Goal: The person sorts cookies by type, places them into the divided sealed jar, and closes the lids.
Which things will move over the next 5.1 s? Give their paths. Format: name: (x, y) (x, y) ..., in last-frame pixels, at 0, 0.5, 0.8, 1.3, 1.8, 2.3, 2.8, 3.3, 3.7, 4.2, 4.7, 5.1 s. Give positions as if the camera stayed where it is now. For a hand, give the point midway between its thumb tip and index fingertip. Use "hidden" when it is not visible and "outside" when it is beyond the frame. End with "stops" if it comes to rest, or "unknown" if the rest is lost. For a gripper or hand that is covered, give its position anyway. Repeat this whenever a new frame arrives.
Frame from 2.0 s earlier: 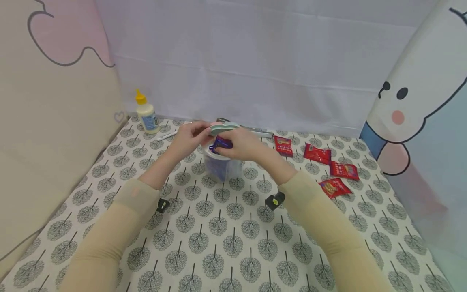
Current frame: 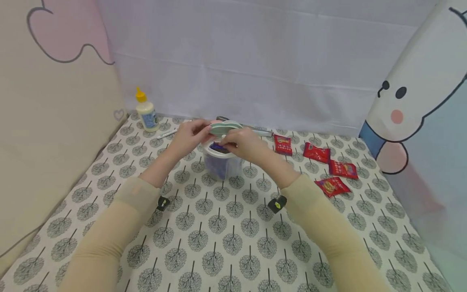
left hand: (212, 128) (212, 126) (212, 127) (212, 127) (212, 132) (214, 151) (214, 152) (218, 146) (223, 141) (220, 137) (212, 135) (221, 126)
right hand: (219, 146) (220, 150) (222, 148) (216, 152) (238, 138) (234, 149) (235, 151) (237, 152) (263, 142) (248, 140) (249, 150) (250, 160)

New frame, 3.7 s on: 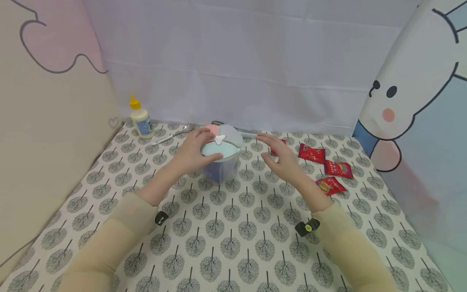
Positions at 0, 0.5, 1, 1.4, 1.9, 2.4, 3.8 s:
left hand: (218, 146) (215, 142) (206, 140) (215, 131) (216, 133) (221, 154) (213, 135)
right hand: (257, 146) (242, 144) (243, 154) (245, 163) (244, 151) (236, 150) (313, 169)

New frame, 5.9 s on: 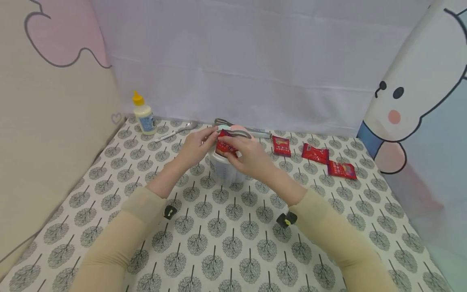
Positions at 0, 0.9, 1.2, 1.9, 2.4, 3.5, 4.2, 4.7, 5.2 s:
red cookie packet: (227, 144) (227, 148) (224, 155) (226, 175) stops
red cookie packet: (281, 146) (281, 146) (281, 146) (281, 146) (281, 146) (285, 142) (240, 140) (231, 146) (227, 151)
right hand: (221, 146) (227, 148) (222, 153) (232, 157) (275, 136) (286, 134) (243, 134) (230, 138) (223, 146)

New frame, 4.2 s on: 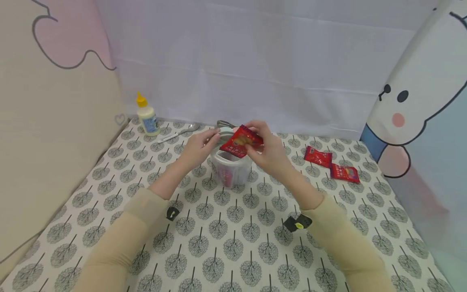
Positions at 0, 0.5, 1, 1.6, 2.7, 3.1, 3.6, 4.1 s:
red cookie packet: (242, 142) (233, 148) (228, 153) (225, 153) (225, 165) stops
red cookie packet: (318, 157) (318, 157) (318, 157) (318, 157) (318, 157) (319, 155) (318, 156) (312, 143)
right hand: (245, 136) (232, 140) (225, 148) (227, 151) (300, 145) (317, 150) (323, 154) (318, 140)

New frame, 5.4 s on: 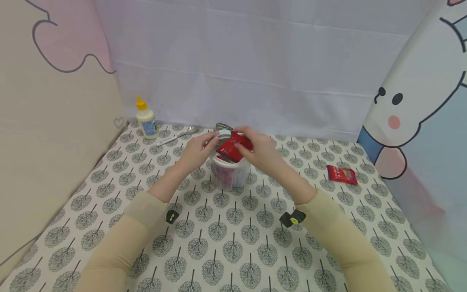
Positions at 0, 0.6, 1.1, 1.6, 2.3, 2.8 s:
red cookie packet: (235, 146) (225, 152) (233, 150) (231, 150) (231, 151) (235, 151)
right hand: (232, 138) (217, 145) (232, 143) (229, 147) (230, 150) (235, 154)

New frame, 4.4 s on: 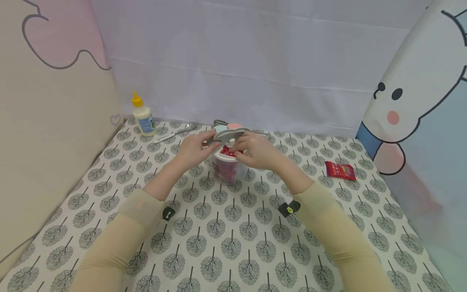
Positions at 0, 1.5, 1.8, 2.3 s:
red cookie packet: (341, 171) (338, 169) (337, 170) (329, 160)
right hand: (231, 153) (333, 164) (334, 168) (327, 159)

